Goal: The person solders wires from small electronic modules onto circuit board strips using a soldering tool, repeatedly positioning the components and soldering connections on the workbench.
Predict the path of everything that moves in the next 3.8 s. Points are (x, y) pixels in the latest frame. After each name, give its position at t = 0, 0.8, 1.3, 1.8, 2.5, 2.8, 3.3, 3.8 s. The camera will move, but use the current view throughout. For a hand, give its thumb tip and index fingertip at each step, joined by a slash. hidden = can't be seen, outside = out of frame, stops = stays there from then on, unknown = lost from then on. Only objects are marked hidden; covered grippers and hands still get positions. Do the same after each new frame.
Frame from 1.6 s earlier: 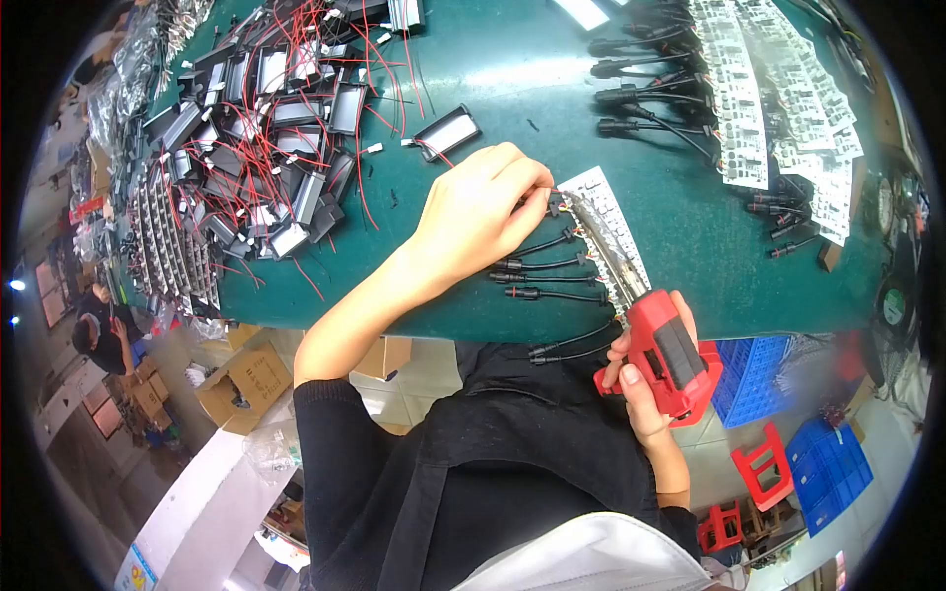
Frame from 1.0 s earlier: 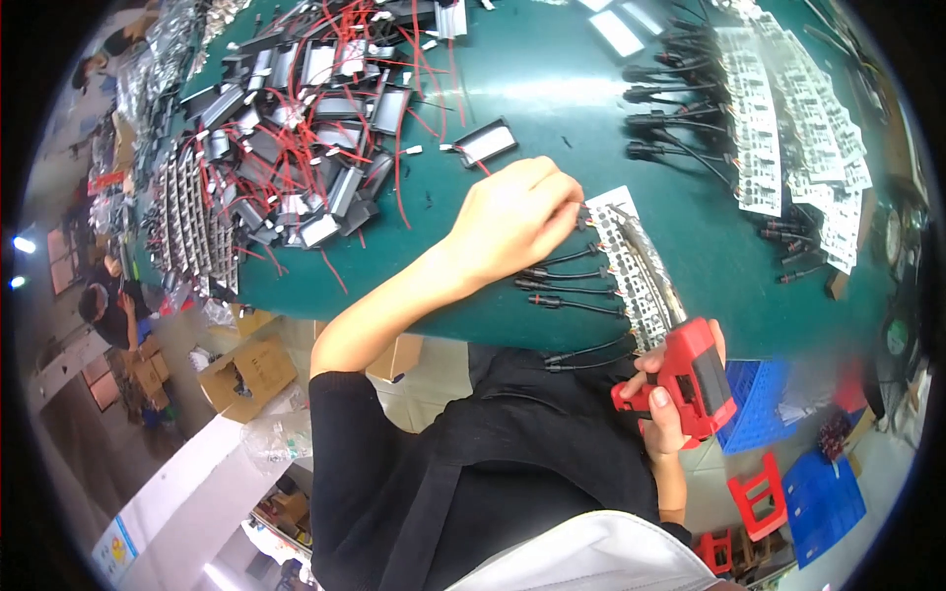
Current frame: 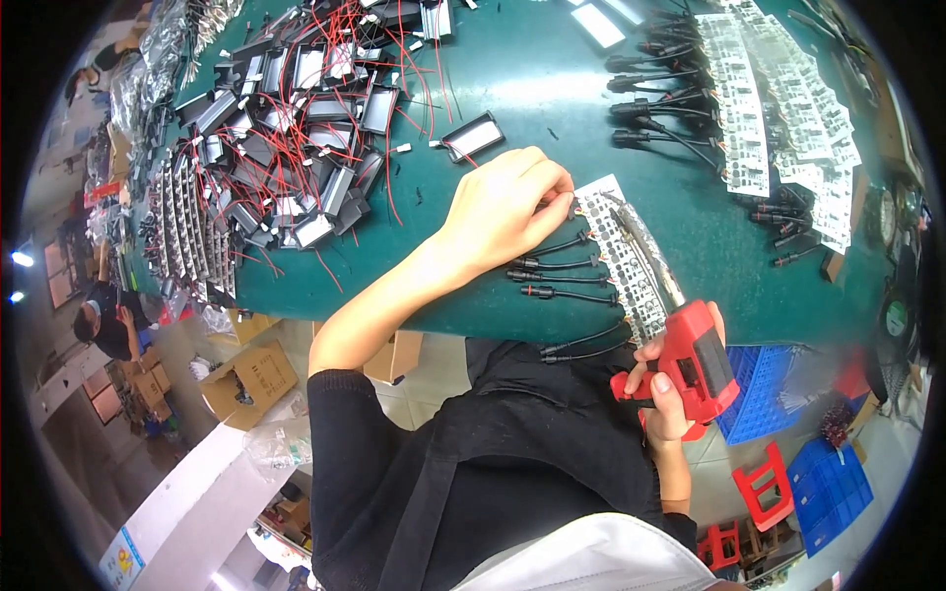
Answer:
red soldering gun: (692, 355) (732, 368) (740, 338) (747, 361) (719, 383) (714, 378) (710, 377) (700, 371)
left hand: (565, 198)/(560, 193) (374, 2)/outside outside (353, 20)/(389, 2) (540, 241)/(554, 228) (576, 237)/(586, 225) (592, 235)/(605, 229) (587, 233)/(600, 226)
right hand: (660, 375)/(710, 300) (705, 389)/(746, 310) (708, 364)/(741, 294) (725, 385)/(761, 311) (688, 405)/(733, 324) (685, 403)/(729, 321) (679, 398)/(716, 323) (668, 392)/(706, 320)

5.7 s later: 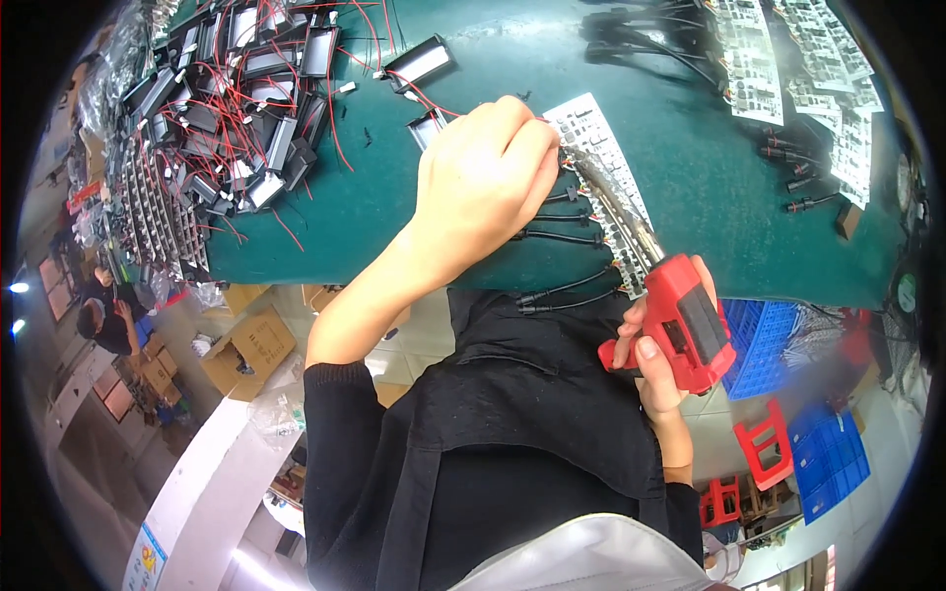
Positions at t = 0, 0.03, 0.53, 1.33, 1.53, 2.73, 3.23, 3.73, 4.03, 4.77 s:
red soldering gun: (683, 316) (683, 316) (715, 333) (739, 346) (733, 353) (684, 340) (682, 341) (681, 340) (692, 342) (699, 348)
left hand: (545, 144)/(548, 139) (545, 144)/(548, 139) (544, 147)/(542, 142) (383, 38)/(390, 26) outside (565, 172)/(555, 162) (561, 175)/(554, 162) (566, 174)/(557, 163) (564, 172)/(553, 163) (554, 167)/(553, 155)
right hand: (642, 335)/(689, 253) (642, 336)/(689, 254) (681, 357)/(733, 264) (706, 363)/(757, 285) (702, 371)/(750, 291) (644, 362)/(688, 281) (643, 364)/(684, 283) (640, 363)/(683, 282) (657, 367)/(700, 282) (664, 372)/(712, 285)

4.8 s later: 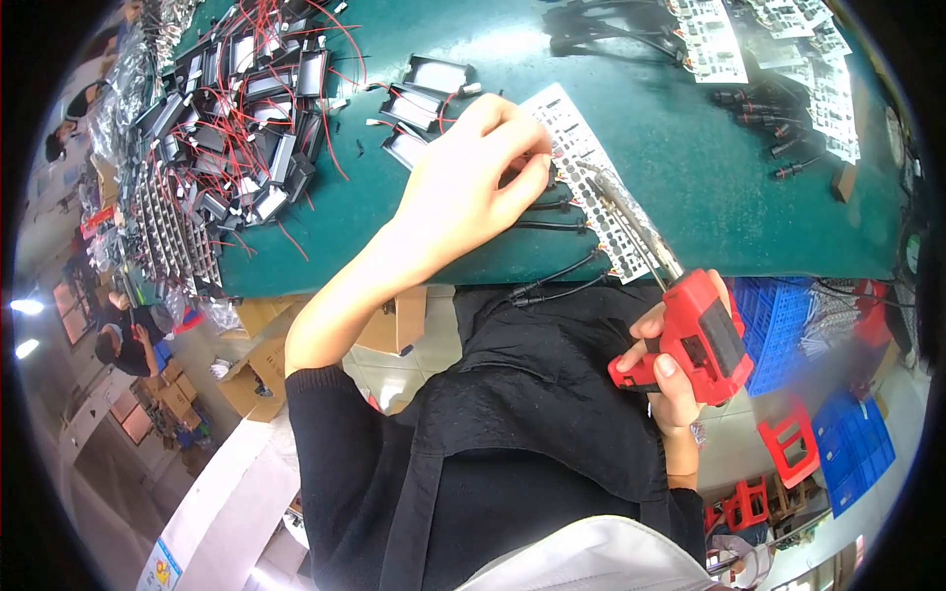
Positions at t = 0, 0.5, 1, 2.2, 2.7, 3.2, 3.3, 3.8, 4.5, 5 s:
red soldering gun: (701, 329) (689, 319) (684, 317) (732, 331) (732, 339) (719, 352) (712, 353) (695, 346) stops
left hand: (536, 163)/(533, 152) (536, 166)/(535, 155) (539, 166)/(536, 157) (338, 56)/(355, 39) outside (558, 203)/(562, 188) (558, 203)/(565, 187) (553, 202)/(568, 188) stops
right hand: (664, 355)/(710, 265) (650, 345)/(691, 258) (648, 342)/(687, 258) (699, 354)/(741, 272) (703, 361)/(742, 279) (688, 381)/(729, 293) (680, 382)/(722, 293) (660, 372)/(699, 289) (657, 366)/(694, 286) (651, 367)/(690, 290)

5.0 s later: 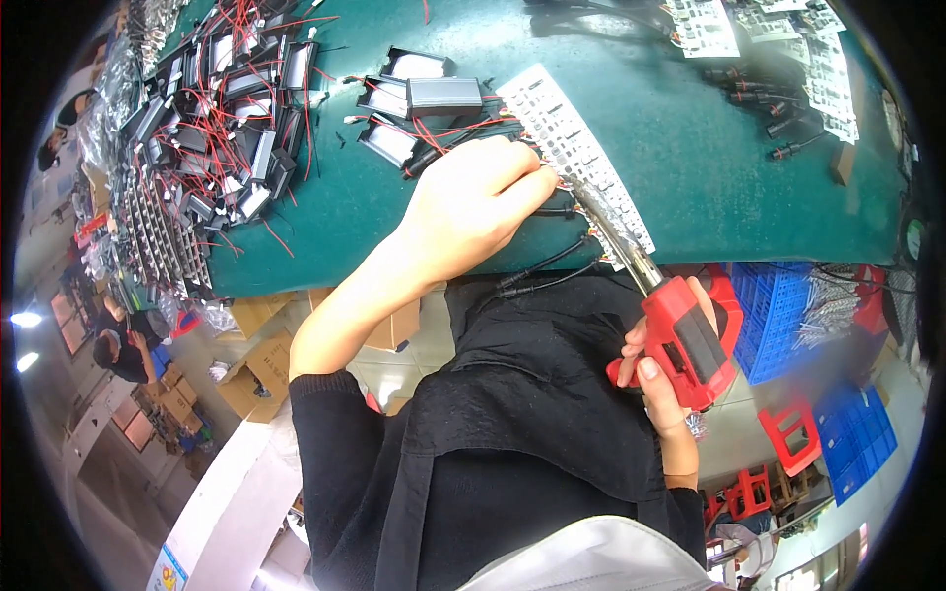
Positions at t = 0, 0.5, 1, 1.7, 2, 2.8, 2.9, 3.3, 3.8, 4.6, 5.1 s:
red soldering gun: (684, 335) (676, 342) (678, 342) (678, 338) (673, 333) (694, 340) (700, 337) (722, 331) (727, 333) (719, 353) (697, 366)
small black module with wires: hidden hidden hidden hidden hidden hidden hidden hidden hidden (345, 90) (402, 155)
left hand: (530, 189)/(553, 175) (525, 189)/(548, 176) (531, 194)/(552, 178) (531, 174)/(535, 162) (533, 174)/(536, 164) (533, 177)/(537, 160) (536, 179)/(538, 163) (281, 86)/(303, 67) (304, 151)/(316, 139) (250, 48)/(253, 48) (549, 204)/(548, 193)
right hand: (641, 360)/(681, 277) (636, 367)/(676, 282) (637, 364)/(679, 278) (636, 360)/(677, 276) (630, 356)/(668, 274) (653, 363)/(703, 276) (659, 360)/(709, 275) (686, 354)/(735, 271) (689, 355)/(734, 272) (686, 374)/(732, 292) (661, 389)/(705, 303)

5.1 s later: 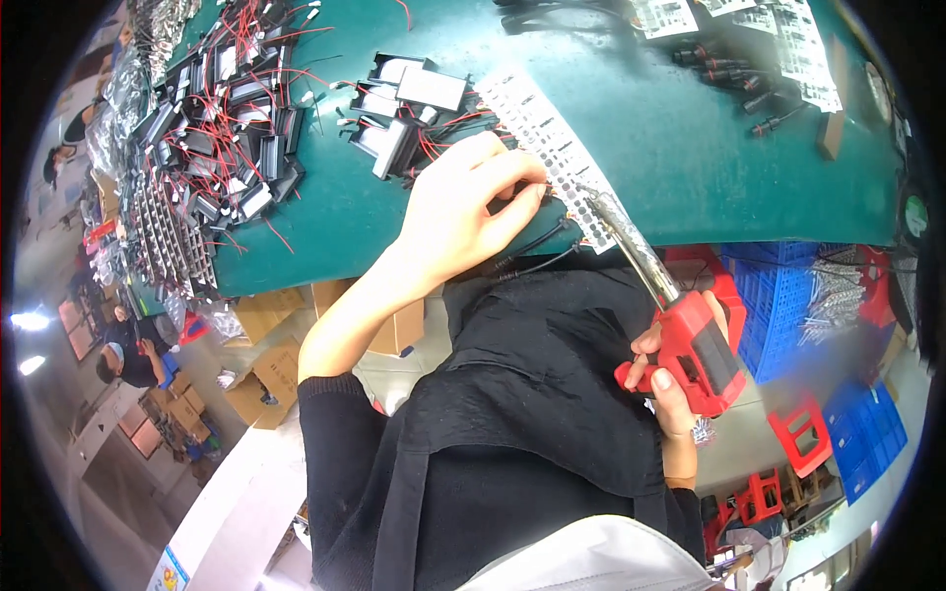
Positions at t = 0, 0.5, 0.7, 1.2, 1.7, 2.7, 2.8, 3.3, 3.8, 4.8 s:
red soldering gun: (695, 349) (680, 342) (678, 340) (675, 338) (681, 340) (687, 342) (689, 342) (700, 348) (687, 342) (678, 336)
left hand: (536, 191)/(535, 180) (538, 186)/(535, 173) (540, 184)/(535, 173) (539, 181)/(531, 171) (539, 177)/(531, 168) (539, 176)/(532, 171) (538, 178)/(532, 171) (535, 177)/(548, 146) (539, 185)/(543, 162) (544, 187)/(544, 176)
right hand: (658, 372)/(700, 286) (643, 366)/(679, 284) (642, 363)/(678, 281) (641, 361)/(673, 281) (644, 362)/(677, 282) (645, 364)/(686, 283) (649, 364)/(689, 282) (661, 372)/(703, 288) (649, 368)/(686, 284) (642, 360)/(669, 281)

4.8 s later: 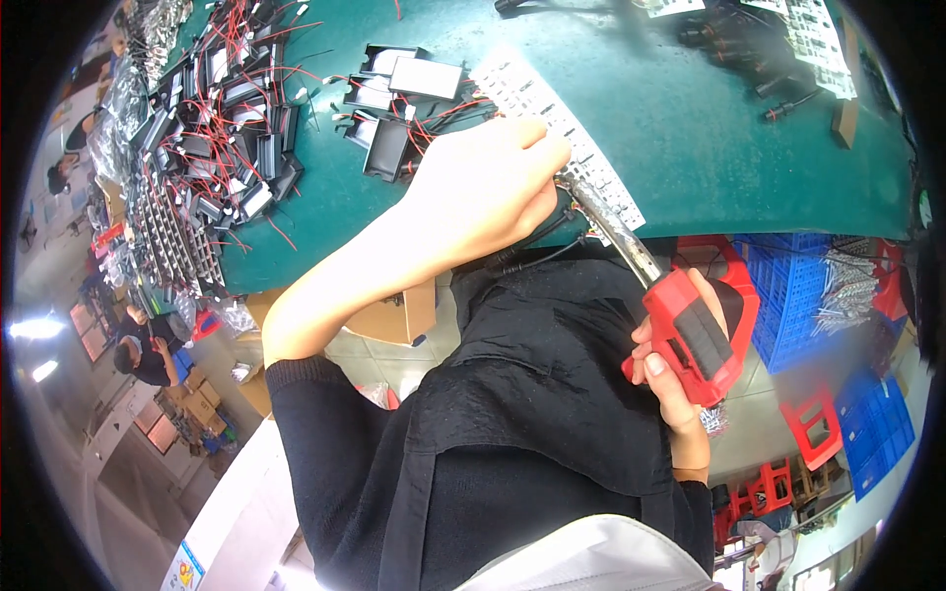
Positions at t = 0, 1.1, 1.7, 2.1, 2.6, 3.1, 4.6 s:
red soldering gun: (689, 329) (753, 307) (749, 336) (728, 361) (702, 353) (699, 347) (702, 344)
small black module with wires: hidden hidden (208, 93) (427, 137) (437, 134) stops
left hand: (547, 175)/(546, 164) (287, 115)/(291, 95) (162, 95)/(165, 74) (543, 212)/(566, 199) (539, 205)/(562, 193) (546, 201)/(568, 190) (543, 209)/(562, 197)
right hand: (651, 355)/(679, 272) (722, 336)/(739, 250) (721, 367)/(762, 266) (701, 396)/(743, 297) (665, 380)/(701, 296) (663, 370)/(689, 289) (665, 372)/(696, 284)

